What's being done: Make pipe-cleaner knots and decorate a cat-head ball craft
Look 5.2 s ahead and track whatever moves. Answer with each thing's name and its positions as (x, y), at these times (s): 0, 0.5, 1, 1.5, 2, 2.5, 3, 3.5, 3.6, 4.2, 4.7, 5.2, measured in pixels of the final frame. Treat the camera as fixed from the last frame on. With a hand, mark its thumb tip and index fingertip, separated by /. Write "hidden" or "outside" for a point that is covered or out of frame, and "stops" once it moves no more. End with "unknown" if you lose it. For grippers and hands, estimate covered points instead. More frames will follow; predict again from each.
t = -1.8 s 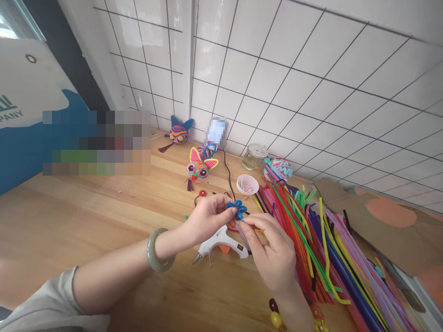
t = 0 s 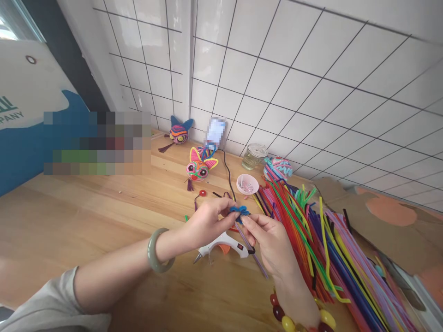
blue looped pipe-cleaner knot: (239, 212) (238, 209) (240, 213) (243, 219) (248, 231) (248, 230) (247, 224) (248, 231) stops
left hand: (238, 214)/(240, 217) (245, 209)/(238, 212) (249, 215)/(242, 217) (248, 219)/(242, 223) (251, 232)/(248, 237) (249, 230)/(245, 232) (248, 222)/(243, 228) (251, 231)/(245, 232) stops
right hand: (242, 216)/(245, 233) (243, 217)/(244, 209) (246, 216)/(245, 222) (253, 209)/(243, 225) (247, 219)/(241, 230) (248, 217)/(236, 228) (245, 219)/(238, 226) (247, 220)/(246, 229) (246, 221)/(244, 227) (248, 219)/(243, 222) (248, 219)/(248, 219) (250, 226)/(247, 223)

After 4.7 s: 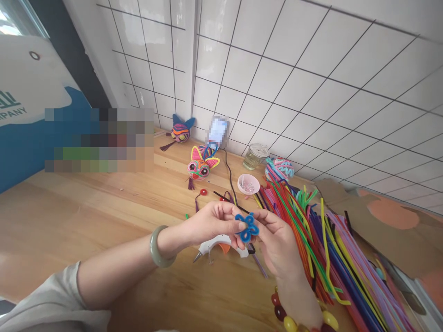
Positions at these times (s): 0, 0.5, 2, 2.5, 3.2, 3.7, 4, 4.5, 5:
blue looped pipe-cleaner knot: (248, 228) (247, 228) (242, 210) (241, 210) (235, 207) (237, 207) (240, 209) (237, 211) (235, 211)
left hand: (249, 228)/(246, 230) (249, 229)/(246, 231) (247, 215)/(242, 213) (243, 211)/(244, 211) (242, 204)/(237, 206) (245, 208)/(240, 209) (243, 206)/(242, 211) (243, 209)/(238, 215) (242, 209)/(236, 211)
right hand: (249, 218)/(249, 219) (250, 226)/(248, 223) (247, 225)/(239, 221) (247, 225)/(241, 221) (246, 222)/(245, 213) (243, 222)/(239, 215) (247, 221)/(243, 216) (245, 222)/(239, 217) (242, 223)/(237, 219)

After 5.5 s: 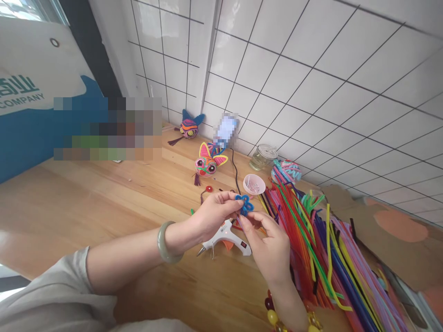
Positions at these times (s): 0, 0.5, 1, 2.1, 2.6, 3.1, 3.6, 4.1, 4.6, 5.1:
blue looped pipe-cleaner knot: (244, 204) (246, 205) (245, 202) (248, 207) (250, 212) (249, 213) (247, 210) (246, 216) (246, 222) (249, 224)
left hand: (249, 202)/(244, 205) (251, 207)/(244, 204) (250, 205)/(242, 194) (252, 207)/(248, 211) (254, 214)/(251, 213) (257, 217)/(252, 218) (254, 217)/(245, 213) (251, 221)/(245, 217) (250, 226)/(246, 221) (255, 229)/(249, 225)
right hand: (244, 219)/(244, 219) (249, 216)/(246, 218) (251, 217)/(255, 218) (255, 219)/(252, 214) (256, 214)/(260, 214) (256, 216)/(258, 213) (255, 218)/(256, 214) (255, 219)/(253, 213) (252, 226)/(247, 222) (253, 224)/(246, 226)

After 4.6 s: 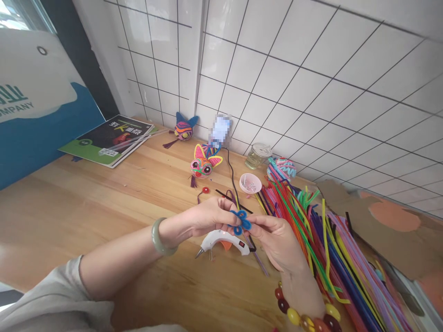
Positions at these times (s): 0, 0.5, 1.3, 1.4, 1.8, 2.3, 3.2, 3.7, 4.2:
blue looped pipe-cleaner knot: (241, 221) (244, 223) (250, 223) (249, 222) (248, 215) (246, 208) (245, 211) stops
left hand: (244, 225)/(241, 220) (249, 228)/(243, 224) (246, 228)/(244, 221) (247, 228)/(245, 221) (251, 221)/(248, 215) (253, 214)/(247, 211) (249, 210)/(246, 216) (251, 217)/(246, 218) (242, 193)/(244, 216)
right hand: (247, 225)/(243, 221) (248, 223)/(242, 226) (251, 224)/(246, 225) (252, 223)/(247, 226) (250, 220)/(244, 218) (248, 222)/(242, 232) (249, 210)/(248, 220) (251, 210)/(251, 230) (248, 209)/(247, 220)

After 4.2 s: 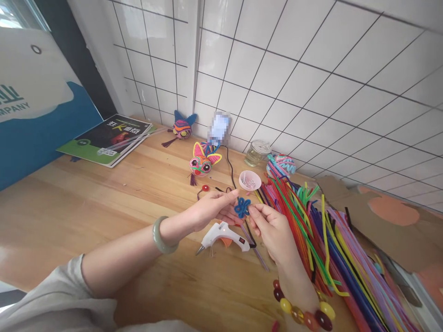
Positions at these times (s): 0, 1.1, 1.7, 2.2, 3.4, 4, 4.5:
blue looped pipe-cleaner knot: (242, 207) (199, 212) (181, 228) (184, 229) (170, 222) stops
short red pipe-cleaner piece: hidden hidden (234, 222) (246, 215) (228, 215) (203, 235) (201, 240)
left hand: (241, 190)/(244, 212) (207, 201)/(203, 203) (196, 212)/(190, 216) (194, 216)/(198, 208) (185, 206)/(187, 193) (203, 239)/(204, 246) (204, 250)/(199, 245)
right hand: (248, 206)/(247, 216) (292, 217)/(290, 214) (237, 226)/(236, 230) (248, 218)/(243, 214) (235, 223)/(226, 217) (213, 238)/(207, 235) (209, 243)/(201, 241)

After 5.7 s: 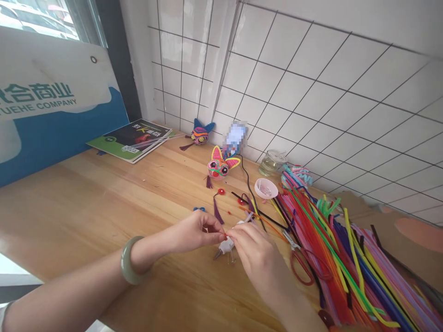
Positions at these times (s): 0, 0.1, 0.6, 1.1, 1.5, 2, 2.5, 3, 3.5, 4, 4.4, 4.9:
short red pipe-cleaner piece: (226, 235) (225, 237) (227, 235) (226, 232) (229, 231) (229, 230) (229, 227) (230, 212) (238, 217) (249, 210) stops
left hand: (229, 242)/(224, 245) (227, 243)/(224, 247) (229, 240)/(223, 243) (230, 236)/(219, 241) (227, 231)/(222, 236) (225, 232)/(227, 235) (223, 227)/(229, 231) (228, 213)/(229, 221) (239, 217)/(236, 224) (248, 211)/(244, 221) (247, 212)/(243, 221) (251, 208)/(245, 218)
right hand: (236, 238)/(226, 240) (234, 239)/(226, 243) (240, 239)/(228, 240) (239, 239)/(228, 238) (239, 238)/(228, 232) (237, 238)/(227, 232) (237, 235)/(226, 227) (238, 220)/(227, 213) (249, 223)/(237, 218) (257, 216)/(250, 216) (256, 214)/(247, 214) (259, 215)/(248, 211)

